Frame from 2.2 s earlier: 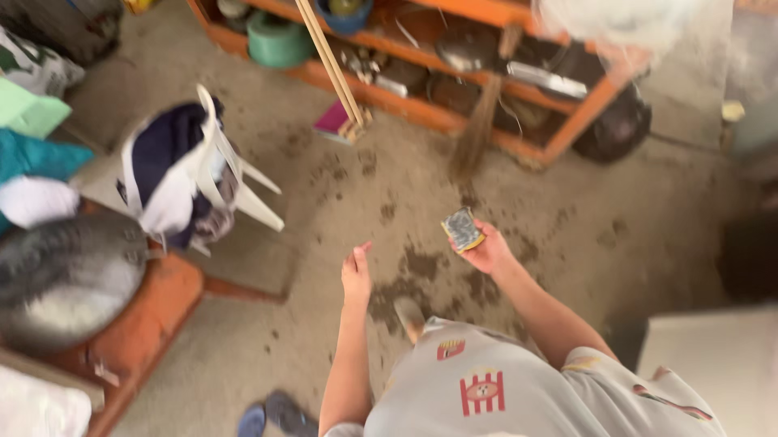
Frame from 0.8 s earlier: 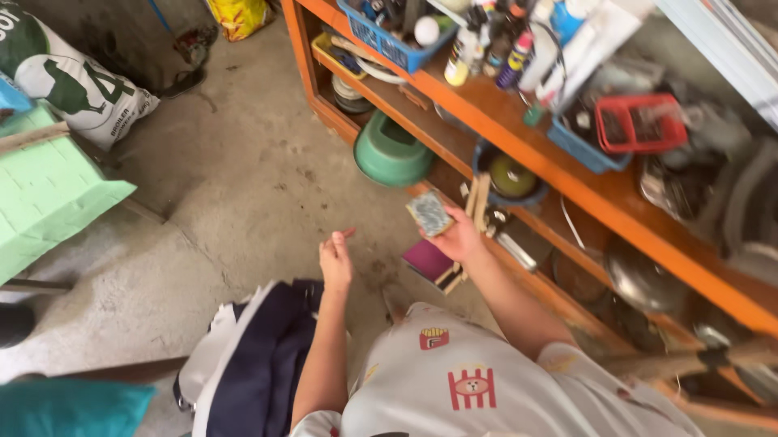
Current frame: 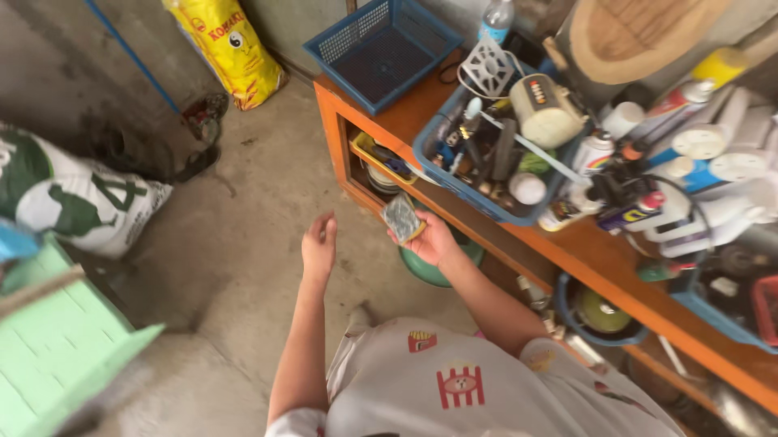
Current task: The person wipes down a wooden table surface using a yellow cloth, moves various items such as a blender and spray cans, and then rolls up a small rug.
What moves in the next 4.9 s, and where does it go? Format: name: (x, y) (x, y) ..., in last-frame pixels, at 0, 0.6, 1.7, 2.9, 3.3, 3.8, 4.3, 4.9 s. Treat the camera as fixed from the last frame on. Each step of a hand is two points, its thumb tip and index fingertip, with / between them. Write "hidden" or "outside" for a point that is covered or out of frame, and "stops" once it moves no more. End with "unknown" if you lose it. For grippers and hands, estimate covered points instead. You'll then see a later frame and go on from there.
yellow and grey sponge: (402, 218) (415, 117) (432, 32) (451, 88) (446, 104) (439, 126) (458, 116) (462, 122)
empty dark blue plastic basket: (383, 51) (390, 14) outside outside (380, 5) (405, 37) (420, 13) (420, 13)
left hand: (334, 222)/(331, 215) (378, 66)/(356, 55) (267, 4)/outside (280, 17)/(283, 4) (330, 51)/(324, 38) (367, 94)/(368, 97) (400, 61)/(409, 65) (490, 56)/(498, 49)
right hand: (419, 212)/(398, 213) (419, 116)/(429, 115) (448, 37)/(444, 36) (444, 103)/(452, 88) (373, 111)/(387, 98) (425, 141)/(438, 121) (448, 129)/(457, 112) (448, 132)/(460, 119)

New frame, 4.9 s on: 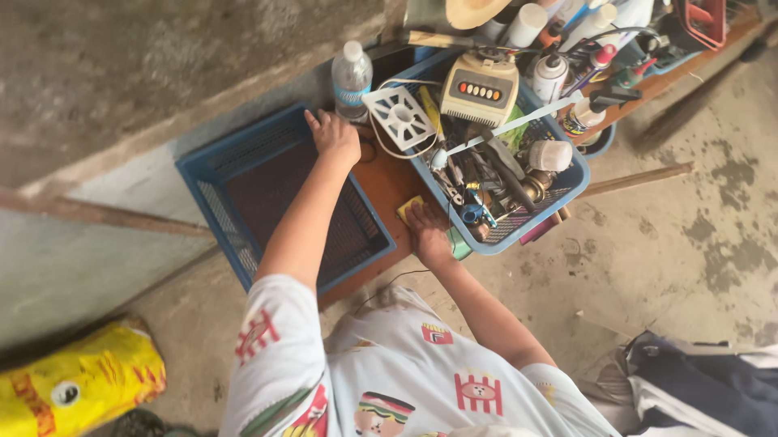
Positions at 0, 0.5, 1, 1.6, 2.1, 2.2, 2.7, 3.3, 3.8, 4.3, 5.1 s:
yellow and grey sponge: (412, 210) (412, 207) (408, 205) (404, 205) (387, 154) (382, 136) (374, 133) (385, 226) (432, 269) (471, 324) (549, 392)
empty dark blue plastic basket: (282, 204) (282, 204) (282, 204) (282, 204) (282, 204) (282, 204) (282, 204) (299, 224) (338, 258) (382, 313) (509, 345)
clear water bottle with blue label: (351, 83) (351, 83) (351, 83) (351, 83) (372, 83) (371, 80) (339, 57) (236, 172) (176, 144) (192, 131) (211, 153)
light blue basket filled with tools and a blender base: (484, 155) (484, 155) (484, 155) (484, 155) (484, 155) (484, 155) (484, 155) (484, 155) (484, 155) (484, 155) (457, 135)
black looped strap: (365, 146) (358, 150) (349, 155) hidden hidden hidden hidden hidden hidden hidden hidden
left hand: (349, 140)/(341, 124) (339, 112)/(347, 115) (358, 129)/(348, 132) (393, 85)/(367, 78) (377, 76)/(366, 55) (378, 77)/(365, 54) (341, 52)/(317, 29) (226, 155)/(193, 144) (145, 105)/(115, 90) (166, 124)/(110, 84) (430, 161)/(408, 159)
right hand: (417, 230)/(409, 210) (414, 226)/(410, 206) (411, 223)/(405, 204) (410, 227)/(402, 205) (396, 176)/(388, 151) (390, 152)/(379, 131) (377, 138)/(374, 133) (387, 237)/(390, 223) (421, 281)/(426, 266) (463, 334)/(461, 319) (549, 397)/(553, 381)

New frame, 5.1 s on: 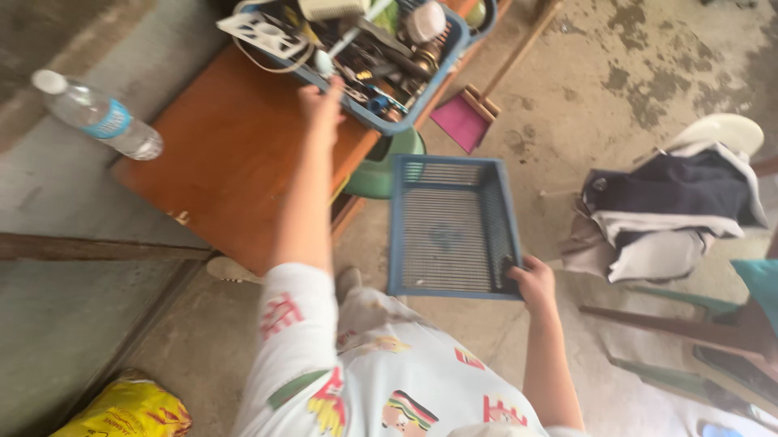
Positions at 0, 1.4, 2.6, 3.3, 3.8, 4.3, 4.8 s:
yellow and grey sponge: (511, 269) (509, 237) (602, 204) (687, 100) (755, 19) outside outside
empty dark blue plastic basket: (453, 227) (468, 171) (613, 126) (710, 16) outside outside outside
light blue basket filled with tools and a blender base: (359, 51) (309, 114) (342, 111) hidden hidden hidden hidden
left hand: (338, 81)/(320, 89) (263, 161)/(263, 167) (504, 134)/(505, 117) (621, 34)/(622, 18) outside outside outside
right hand: (510, 273)/(512, 259) (507, 237)/(511, 231) (599, 206)/(602, 202) (684, 100)/(688, 98) (751, 21)/(757, 18) outside outside

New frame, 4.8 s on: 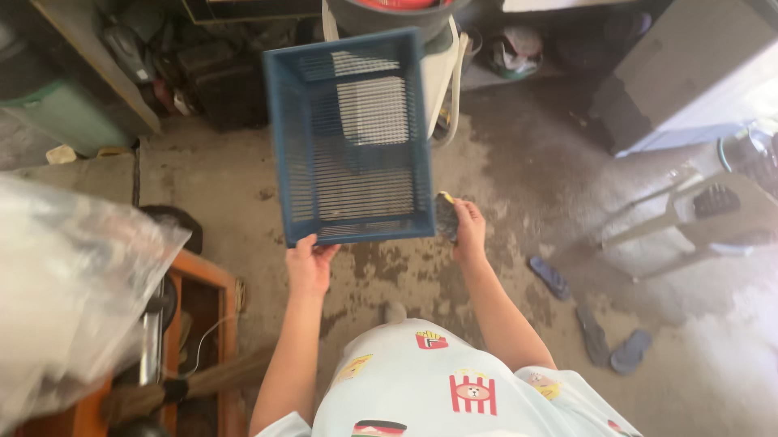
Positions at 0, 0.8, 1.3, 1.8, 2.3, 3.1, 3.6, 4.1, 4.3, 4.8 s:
yellow and grey sponge: (446, 216) (382, 21) outside outside outside outside outside (245, 112) (263, 218) (251, 392)
empty dark blue plastic basket: (350, 140) outside outside outside outside outside outside hidden hidden hidden
left hand: (313, 235)/(315, 223) (266, 13)/(249, 4) outside outside outside outside outside (275, 176)/(257, 180) (294, 259)/(280, 262) (321, 434)/(302, 425)
right hand: (459, 203)/(452, 202) (369, 20)/(372, 18) outside outside outside outside outside (255, 106)/(216, 108) (266, 207)/(234, 223) (249, 379)/(228, 404)

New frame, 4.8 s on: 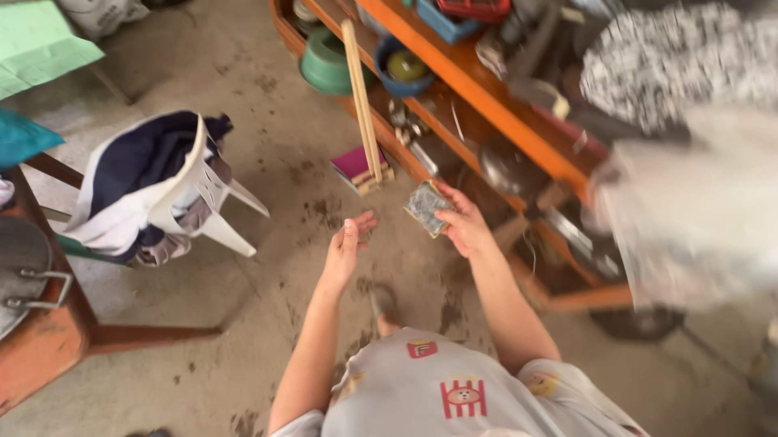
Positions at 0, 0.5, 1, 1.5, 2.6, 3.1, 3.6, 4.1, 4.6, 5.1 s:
yellow and grey sponge: (429, 208) (338, 114) (308, 34) outside outside outside outside outside outside outside
left hand: (349, 220)/(370, 214) (291, 124)/(286, 114) (224, 24)/(244, 37) outside outside outside outside outside outside outside
right hand: (439, 214)/(438, 189) (346, 116)/(343, 97) (314, 40)/(316, 22) outside outside outside outside outside outside outside

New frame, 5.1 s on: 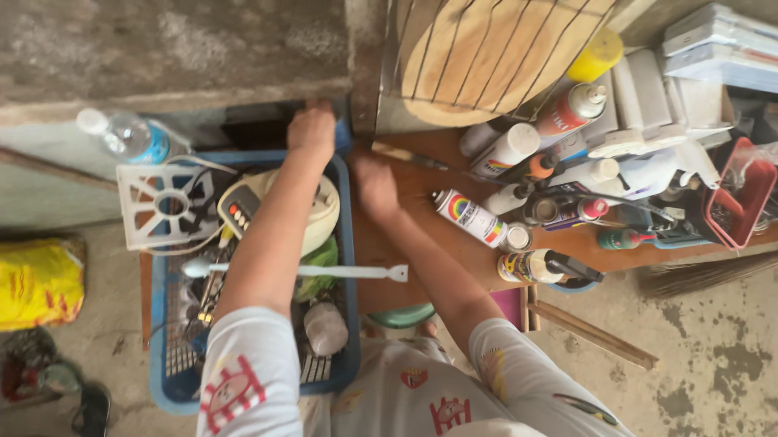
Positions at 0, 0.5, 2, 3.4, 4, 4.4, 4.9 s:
yellow and grey sponge: (398, 162) (404, 161) (403, 189) (428, 186) (385, 169) (441, 150) (360, 199)
small blue can: (339, 127) (319, 140) stops
badminton racket: (480, 176) (480, 176) (550, 118) (287, 128) (273, 140) (127, 103) (229, 117)
left hand: (323, 118)/(323, 109) (311, 135)/(302, 123) (454, 132)/(455, 125) (278, 199)/(283, 194) (238, 202)/(229, 186) (198, 185)/(191, 184) (240, 191)/(188, 163)
right hand: (362, 178)/(356, 164) (397, 188)/(382, 163) (401, 215)/(382, 199) (422, 204)/(409, 179) (379, 185)/(375, 161) (422, 163)/(428, 137) (361, 223)/(346, 214)

